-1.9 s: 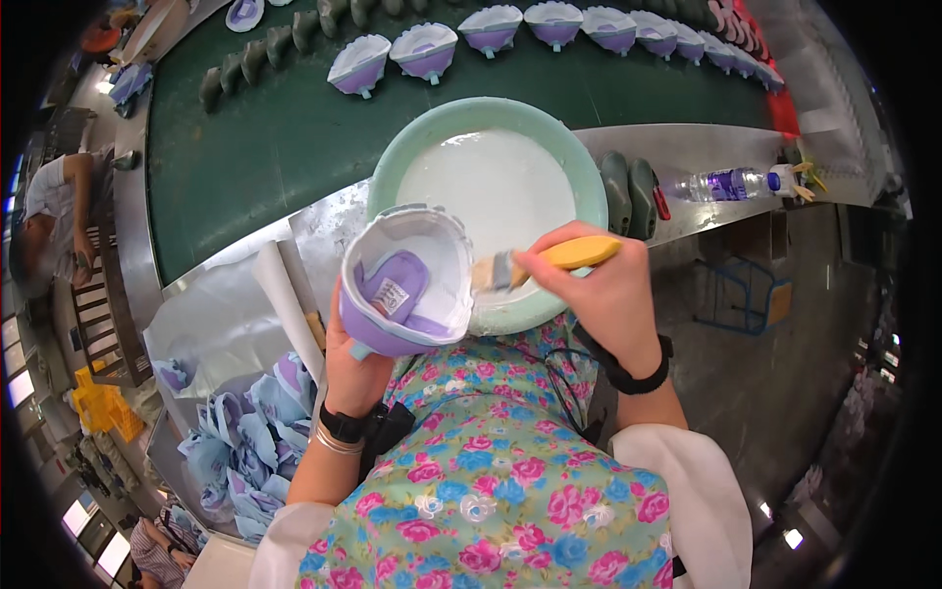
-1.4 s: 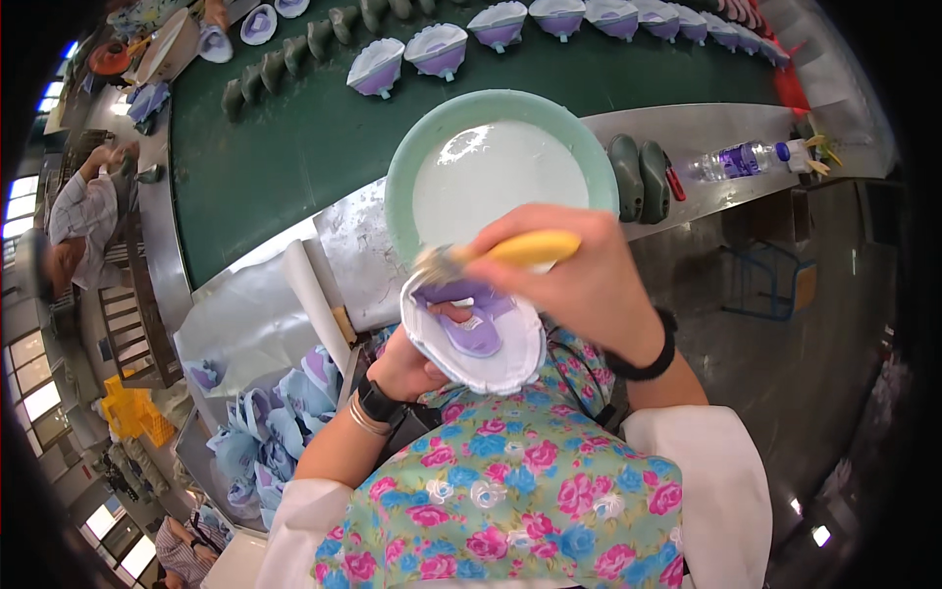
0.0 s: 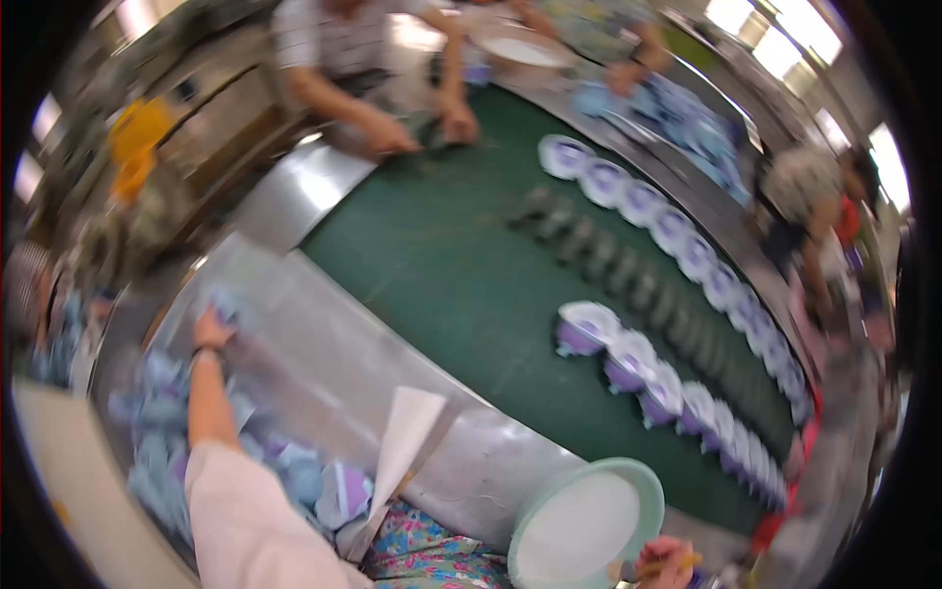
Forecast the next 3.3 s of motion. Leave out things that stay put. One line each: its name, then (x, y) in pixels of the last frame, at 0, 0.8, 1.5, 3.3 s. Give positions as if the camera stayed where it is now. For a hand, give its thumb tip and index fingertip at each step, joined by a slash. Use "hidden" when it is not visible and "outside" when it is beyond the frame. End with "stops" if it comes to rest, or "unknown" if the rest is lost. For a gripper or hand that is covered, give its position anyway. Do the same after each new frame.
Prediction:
yellow-handled glue brush: (655, 567) outside outside outside
purple and blue shoe upper: (221, 309) (572, 561) outside outside
left hand: (234, 326)/(218, 297) outside outside (508, 569)/(520, 571)
right hand: (684, 542)/(651, 559) outside outside outside

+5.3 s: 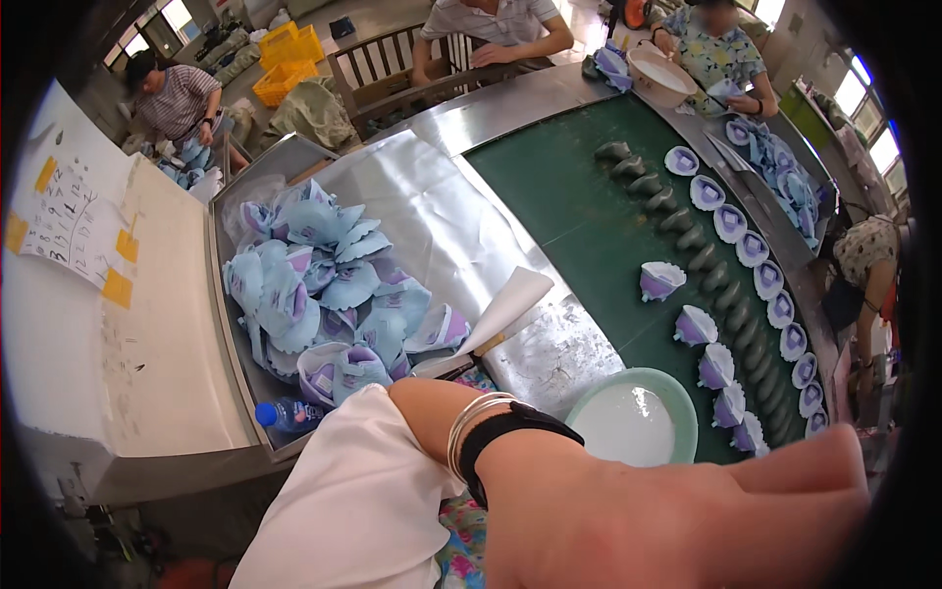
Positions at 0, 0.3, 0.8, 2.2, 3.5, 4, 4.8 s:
yellow-handled glue brush: hidden (710, 549) (682, 485) (671, 456) (685, 444) (620, 402) (653, 470)
purple and blue shoe upper: hidden hidden hidden (514, 227) (514, 227) (575, 285) (553, 396)
right hand: (704, 531)/(698, 530) (701, 525)/(695, 524) (696, 477)/(687, 489) (675, 450)/(676, 457) (702, 432)/(685, 440) (617, 387)/(634, 360) (641, 437)/(653, 432)

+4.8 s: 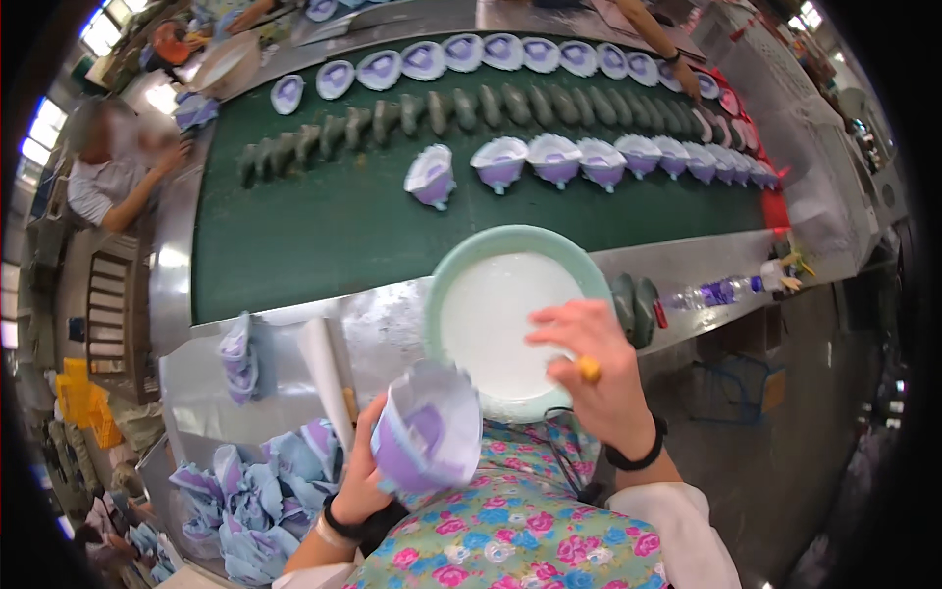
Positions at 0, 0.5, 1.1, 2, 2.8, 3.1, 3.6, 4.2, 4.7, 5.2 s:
yellow-handled glue brush: (586, 368) (544, 341) (556, 348) (469, 396) (563, 309) (581, 288) (590, 311) (559, 400) (475, 438) (564, 343)
purple and blue shoe upper: (427, 430) (449, 440) (465, 371) (448, 432) (395, 189) (424, 188) stops
purple and blue shoe upper: (237, 346) (237, 346) (237, 346) (237, 346) (237, 346) (237, 346) (207, 288) (476, 362) (430, 399) (430, 481)
left hand: (418, 457)/(393, 397) (428, 455)/(423, 403) (433, 393)/(428, 344) (423, 388)/(449, 384) (394, 212)/(381, 201) (319, 310)/(306, 280) (209, 310)/(227, 301) (408, 376)/(476, 359) (413, 430)/(418, 387) (417, 484)/(425, 446)
right hand: (535, 362)/(542, 338) (539, 347)/(544, 336) (546, 346)/(552, 344) (472, 407)/(469, 393) (563, 295)/(573, 302) (590, 264)/(583, 272) (550, 299)/(549, 302) (503, 465)/(494, 406) (453, 454)/(453, 422) (555, 334)/(561, 331)

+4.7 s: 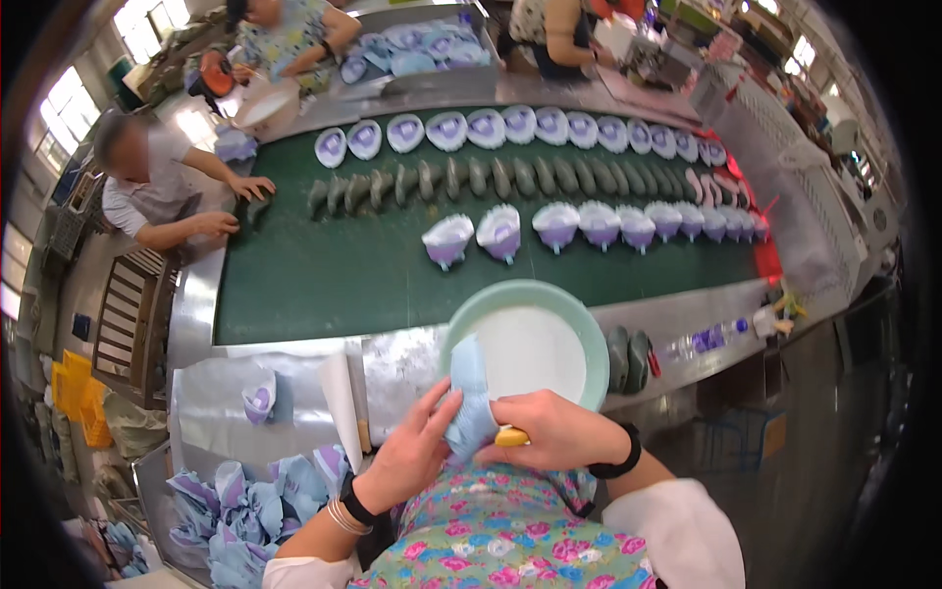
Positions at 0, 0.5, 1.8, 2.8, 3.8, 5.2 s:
yellow-handled glue brush: (509, 436) (580, 364) (540, 405) (580, 368) (545, 354) (513, 387)
purple and blue shoe upper: (469, 401) (459, 487) (473, 387) (409, 311) (427, 243) (427, 243)
purple and blue shoe upper: (259, 398) (259, 398) (259, 398) (259, 398) (287, 373) (423, 486)
left hand: (444, 441)/(458, 392) (444, 495)/(453, 459) (444, 410)/(435, 367) (390, 326)/(390, 310) (283, 382)/(273, 382) (405, 500)/(425, 468)
right hand: (489, 451)/(489, 422) (573, 355)/(577, 355) (530, 401)/(540, 400) (577, 359)/(581, 365) (523, 345)/(515, 350) (506, 392)/(513, 384)

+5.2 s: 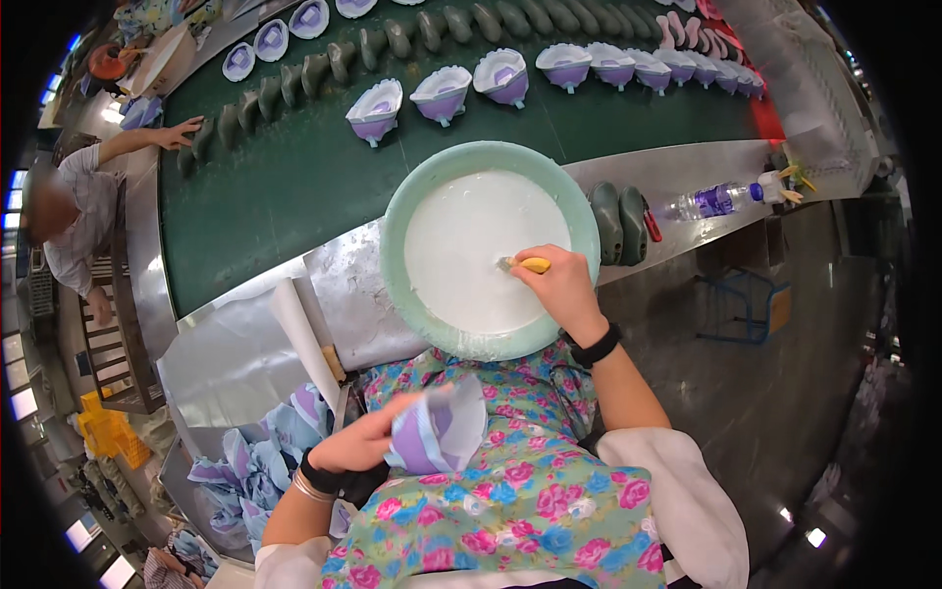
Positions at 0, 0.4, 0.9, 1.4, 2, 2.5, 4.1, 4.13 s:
yellow-handled glue brush: (524, 265) (490, 288) (528, 341) (488, 345) (591, 257) (597, 204) (634, 238) (621, 242)
purple and blue shoe upper: (437, 427) (435, 340) (423, 309) (458, 373) (354, 201) (383, 107) stops
left hand: (421, 439)/(437, 391) (408, 358)/(396, 299) (394, 345)/(366, 289) (446, 333)/(468, 322) (322, 222)/(325, 205) (350, 216)/(354, 204) (229, 305)/(202, 293) (243, 289)/(219, 272)
right hand: (517, 272)/(523, 261) (490, 305)/(485, 279) (510, 334)/(524, 330) (491, 354)/(490, 332) (591, 240)/(594, 251) (602, 182)/(607, 192) (622, 186)/(614, 224) (617, 185)/(609, 221)

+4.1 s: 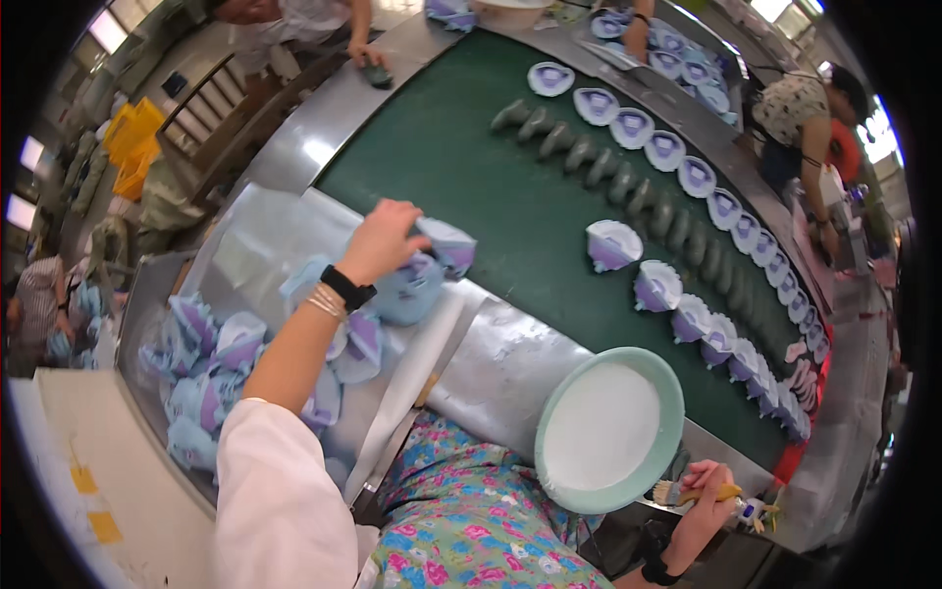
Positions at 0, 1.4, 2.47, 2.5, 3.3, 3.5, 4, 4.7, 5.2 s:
yellow-handled glue brush: (695, 493) (650, 482) (613, 493) (617, 499) (628, 484) (633, 509) (656, 457) (658, 475) (577, 508)
purple and blue shoe upper: (447, 246) (506, 540) (575, 439) (577, 438) (558, 496) (562, 459) (589, 230) stops
purple and blue shoe upper: (408, 289) (408, 289) (408, 289) (408, 289) (408, 289) (408, 289) (408, 289) (523, 351) (558, 449)
left hand: (414, 250)/(411, 214) (479, 532)/(507, 524) (529, 438)/(550, 404) (530, 438)/(551, 404) (542, 451)/(553, 462) (538, 415)/(548, 423) (565, 262)/(543, 246) (505, 374)/(534, 339) (530, 480)/(583, 427)
right hand: (721, 468)/(697, 478) (646, 471)/(645, 473) (616, 483)/(613, 487) (617, 489)/(614, 493) (621, 485)/(626, 484) (644, 494)/(639, 503) (665, 453)/(661, 456) (632, 459)/(644, 441) (550, 514)/(575, 479)

